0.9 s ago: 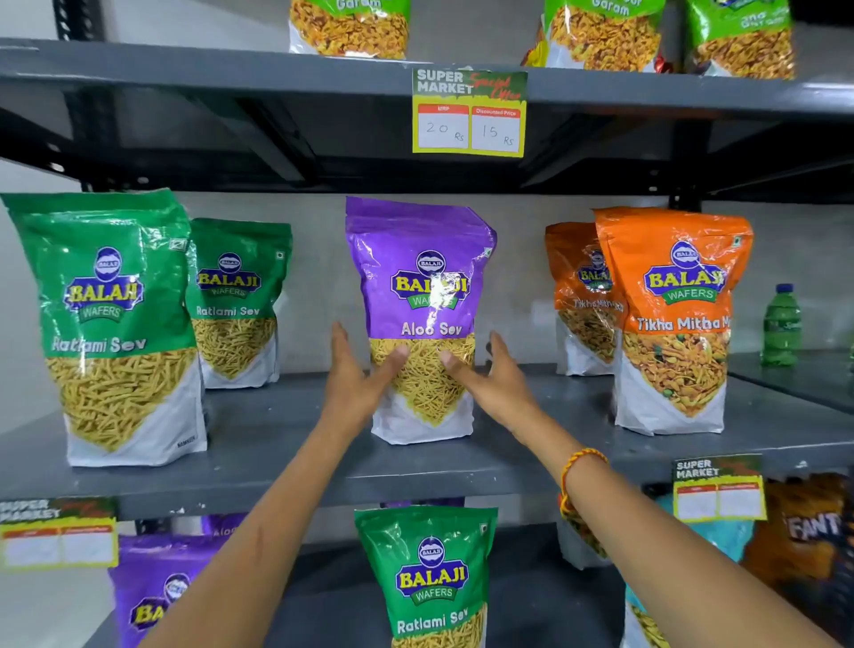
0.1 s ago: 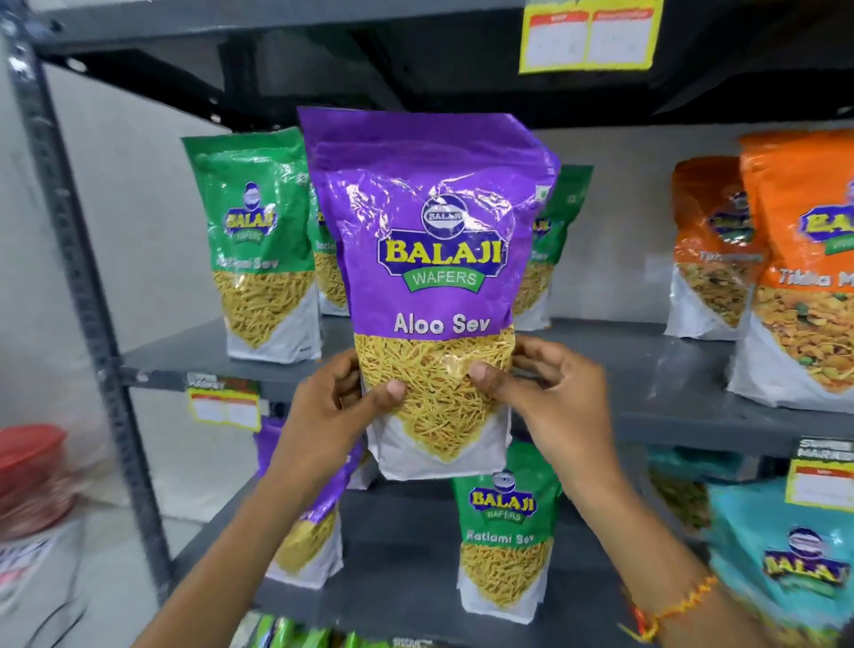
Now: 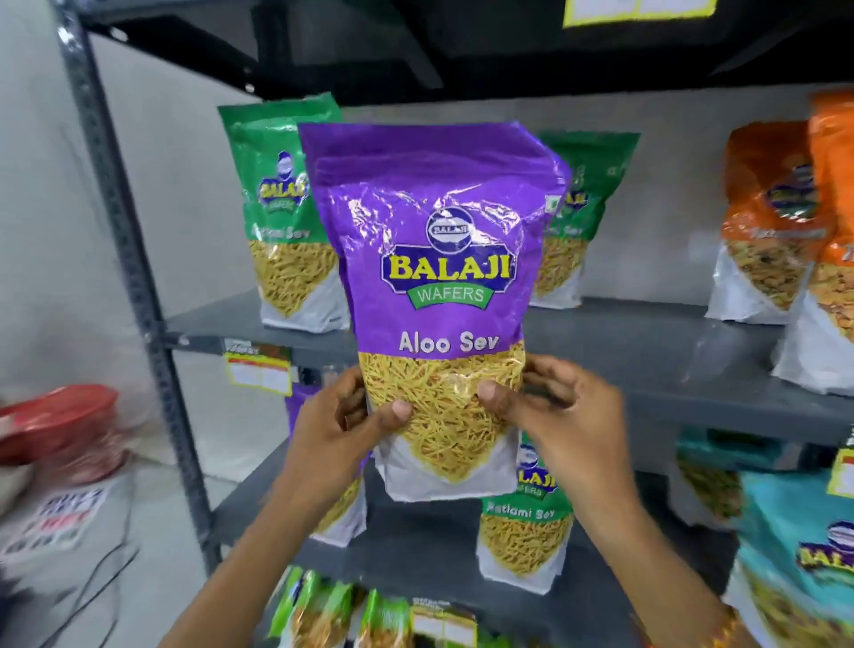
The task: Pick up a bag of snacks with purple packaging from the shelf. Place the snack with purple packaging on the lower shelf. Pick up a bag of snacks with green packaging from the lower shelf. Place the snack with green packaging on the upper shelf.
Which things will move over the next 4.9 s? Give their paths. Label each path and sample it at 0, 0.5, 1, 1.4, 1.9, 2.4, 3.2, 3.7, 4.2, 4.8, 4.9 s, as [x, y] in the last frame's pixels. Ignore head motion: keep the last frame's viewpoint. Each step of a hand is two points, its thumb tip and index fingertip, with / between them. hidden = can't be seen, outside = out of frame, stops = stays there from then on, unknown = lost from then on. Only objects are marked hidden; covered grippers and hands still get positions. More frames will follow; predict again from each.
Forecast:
purple Balaji Aloo Sev snack bag: [438, 314] [407, 442] [397, 490] [406, 483] [416, 482] stops
green Balaji Ratlami Sev snack bag: [527, 509] [527, 509] [527, 509] [527, 509] [523, 502] [574, 555] [563, 228] [539, 237] [541, 232] [541, 231] [546, 248]
left hand: [414, 415]/[406, 378] [398, 542]/[378, 494] [385, 552]/[369, 503] [392, 539]/[371, 485] [498, 566]/[485, 530] [550, 637]/[534, 586] [535, 349]/[521, 301] [517, 304]/[509, 280] [514, 327]/[508, 304] [516, 332]/[504, 304] [507, 326]/[481, 292]
right hand: [478, 398]/[499, 364] [451, 519]/[468, 476] [411, 519]/[429, 500] [421, 525]/[435, 495] [529, 549]/[547, 529] [604, 641]/[617, 597] [609, 323]/[625, 270] [556, 288]/[569, 272] [543, 320]/[557, 312] [550, 328]/[570, 310] [572, 311]/[607, 291]

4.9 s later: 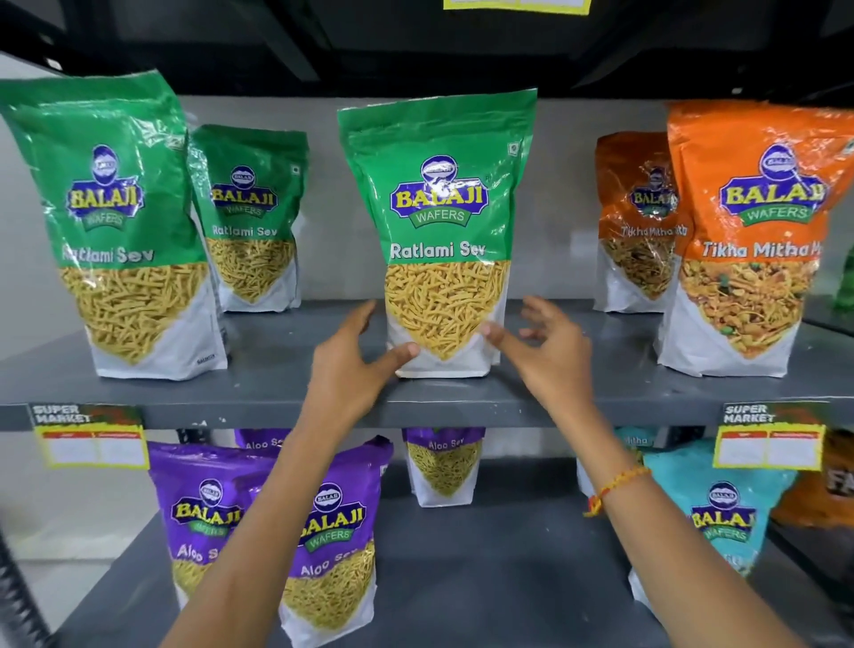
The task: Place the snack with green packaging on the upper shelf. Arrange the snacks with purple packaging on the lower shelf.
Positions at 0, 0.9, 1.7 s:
purple Balaji Aloo Sev snack bag: [334, 542] [349, 542] [456, 518]
left hand: [416, 347]/[384, 310] [344, 614]/[317, 595] [442, 575]/[421, 540]
right hand: [483, 323]/[513, 298] [372, 591]/[384, 563] [473, 587]/[479, 559]

